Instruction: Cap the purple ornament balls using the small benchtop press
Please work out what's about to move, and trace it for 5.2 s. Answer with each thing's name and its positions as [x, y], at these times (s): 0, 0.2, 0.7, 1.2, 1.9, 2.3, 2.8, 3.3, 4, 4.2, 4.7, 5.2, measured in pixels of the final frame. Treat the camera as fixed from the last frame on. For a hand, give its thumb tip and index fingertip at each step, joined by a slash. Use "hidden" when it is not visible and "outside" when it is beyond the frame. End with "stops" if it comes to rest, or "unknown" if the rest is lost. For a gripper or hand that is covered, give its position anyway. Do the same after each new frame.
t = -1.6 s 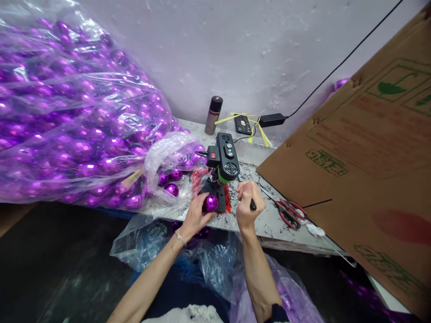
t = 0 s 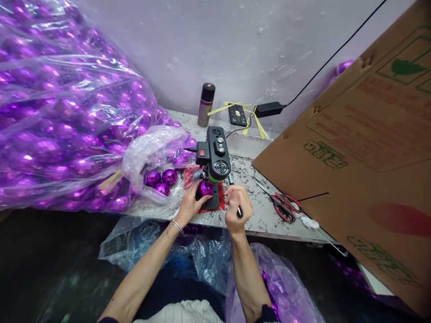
purple ornament ball: [206, 188] [207, 189] [208, 189] [208, 189] [199, 212] hidden hidden hidden hidden hidden hidden hidden
purple ornament ball: [170, 177] [170, 177] [170, 177] [170, 177] [170, 177] [174, 175] [192, 188] [208, 189] [209, 189] [208, 189] [208, 190] [197, 221]
purple ornament ball: [153, 179] [153, 179] [153, 179] [153, 179] [153, 179] [153, 179] [153, 179] [153, 179] [153, 179] [153, 179] [153, 179] [164, 180]
black press lever handle: [238, 206] [237, 207] [233, 210] [230, 210] [237, 206] [236, 206] [245, 197] [244, 202] [232, 210] [231, 210] [237, 205] [235, 207]
left hand: [210, 195]/[204, 181] [211, 196]/[206, 181] [212, 196]/[206, 181] [212, 195]/[206, 181] [188, 197]/[184, 183] [183, 174]/[174, 173] [196, 188]/[190, 177] [211, 195]/[205, 180] [211, 196]/[207, 181] [211, 196]/[206, 181] [211, 195]/[207, 180] [166, 184]/[167, 176]
right hand: [233, 194]/[224, 204] [233, 194]/[224, 204] [230, 200]/[221, 207] [229, 202]/[220, 207] [237, 191]/[225, 203] [233, 194]/[223, 205] [241, 179]/[231, 199] [238, 185]/[229, 201] [230, 201]/[220, 207] [230, 201]/[220, 206] [235, 192]/[225, 202] [233, 195]/[222, 206]

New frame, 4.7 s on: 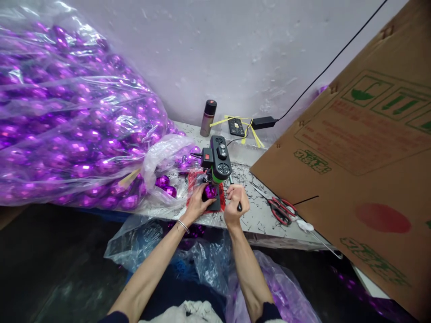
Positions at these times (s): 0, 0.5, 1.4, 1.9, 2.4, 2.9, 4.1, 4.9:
purple ornament ball: [210, 191] [202, 219] hidden hidden hidden hidden hidden hidden
purple ornament ball: [162, 182] [171, 183] [186, 185] [185, 174] [205, 188] [208, 191] [211, 192] [208, 198]
left hand: [212, 197]/[209, 183] [172, 185]/[172, 179] [188, 187]/[183, 183] [185, 176]/[183, 165] [208, 193]/[200, 182] [212, 198]/[206, 185] [213, 200]/[208, 185] [212, 208]/[206, 189]
right hand: [236, 190]/[226, 200] [234, 193]/[224, 204] [232, 195]/[224, 205] [237, 185]/[229, 199] [236, 184]/[229, 197] [235, 188]/[227, 199] [232, 201]/[223, 206] [238, 187]/[228, 198]

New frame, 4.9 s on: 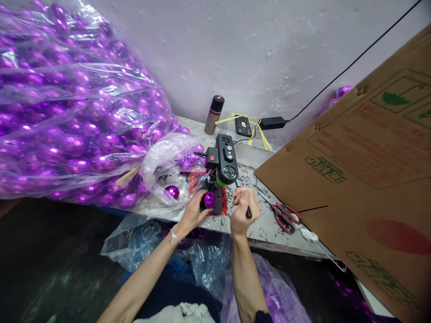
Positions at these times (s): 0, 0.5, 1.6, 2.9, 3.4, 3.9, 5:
purple ornament ball: [209, 200] [206, 249] stops
purple ornament ball: [172, 193] [173, 194] [209, 193] [212, 193] [200, 204] [202, 228] hidden
purple ornament ball: hidden hidden hidden hidden hidden [189, 163] [210, 191]
black press lever handle: [246, 208] [240, 212] [252, 204] [234, 214] [243, 211] stops
left hand: [213, 210]/[208, 191] [177, 197]/[175, 188] [214, 199]/[208, 184] [215, 200]/[212, 185] [204, 209]/[198, 191] [193, 169]/[185, 158] [213, 198]/[208, 184]
right hand: [243, 194]/[232, 204] [239, 199]/[228, 210] [248, 186]/[237, 203] [234, 208]/[223, 211] [242, 196]/[230, 206] stops

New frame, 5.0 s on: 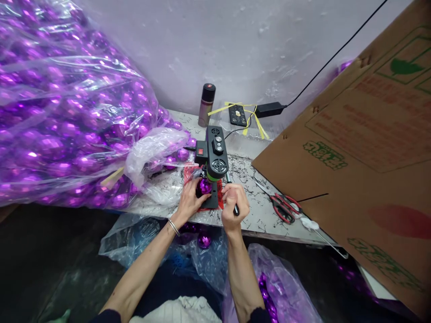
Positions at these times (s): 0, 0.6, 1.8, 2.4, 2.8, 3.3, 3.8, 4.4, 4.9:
purple ornament ball: [205, 186] [209, 188] [210, 189] [205, 196] [195, 223] [182, 258] stops
purple ornament ball: hidden hidden hidden hidden hidden [175, 163] [191, 186] [197, 184] [206, 188]
black press lever handle: [234, 205] [236, 206] [230, 208] [239, 202] [235, 205] [234, 206] [236, 205] [242, 198] [242, 201]
left hand: [209, 193]/[204, 179] [212, 196]/[208, 180] [212, 194]/[209, 181] [203, 201]/[200, 188] [176, 162]/[171, 164] [185, 164]/[179, 159] [198, 191]/[193, 176] [200, 187]/[193, 177] [211, 195]/[205, 182]
right hand: [232, 192]/[222, 202] [232, 193]/[222, 202] [229, 200]/[219, 205] [237, 186]/[226, 199] [233, 191]/[221, 203] [231, 192]/[220, 203] [233, 191]/[222, 202] [239, 180]/[228, 197] [237, 183]/[227, 199]

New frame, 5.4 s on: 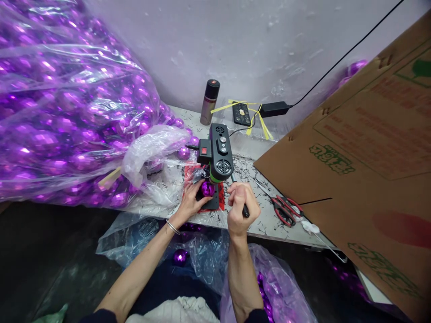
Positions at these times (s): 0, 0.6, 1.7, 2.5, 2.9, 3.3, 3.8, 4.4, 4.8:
purple ornament ball: [207, 188] [208, 188] [207, 190] [191, 248] hidden hidden hidden hidden hidden
purple ornament ball: [184, 153] [184, 153] [184, 153] [184, 153] [187, 154] [186, 184] [194, 190] [197, 207] [250, 267]
black press lever handle: [244, 207] [232, 211] [234, 207] [235, 208] [235, 207] [242, 202] [243, 201] [240, 198] [240, 198]
left hand: [211, 196]/[206, 180] [211, 197]/[207, 181] [211, 194]/[207, 179] [177, 176]/[181, 172] [189, 158]/[188, 157] [181, 176]/[185, 174] [193, 187]/[191, 179] [188, 196]/[197, 201] [199, 216]/[200, 212]
right hand: [240, 188]/[228, 202] [231, 202]/[220, 207] [234, 197]/[223, 205] [234, 194]/[222, 206] [234, 195]/[221, 206] [240, 184]/[228, 201] [241, 182]/[229, 199] [206, 202]/[229, 182] [228, 254]/[240, 241]

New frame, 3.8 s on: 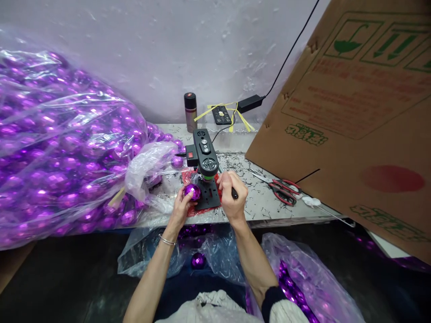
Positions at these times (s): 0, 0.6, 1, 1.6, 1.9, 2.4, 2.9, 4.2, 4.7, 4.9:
purple ornament ball: [192, 193] [196, 206] [259, 251] hidden hidden hidden hidden hidden hidden hidden
purple ornament ball: hidden hidden hidden [164, 178] [178, 192] [200, 190] [204, 190] [209, 191] stops
black press lever handle: [232, 190] [230, 188] [230, 188] [230, 188] [230, 188] [230, 188] [230, 188] [229, 204] stops
left hand: [193, 191]/[190, 185] [190, 200]/[200, 203] [204, 216]/[205, 213] [170, 180]/[167, 179] [178, 191]/[178, 186] [206, 195]/[197, 184] [208, 194]/[202, 181] [214, 198]/[207, 183] stops
right hand: [226, 174]/[221, 192] [203, 201]/[220, 178] [240, 246]/[249, 232] [275, 245]/[277, 243] [253, 219]/[256, 209] [238, 192]/[237, 179] [237, 192]/[235, 177] [226, 197]/[221, 204] stops

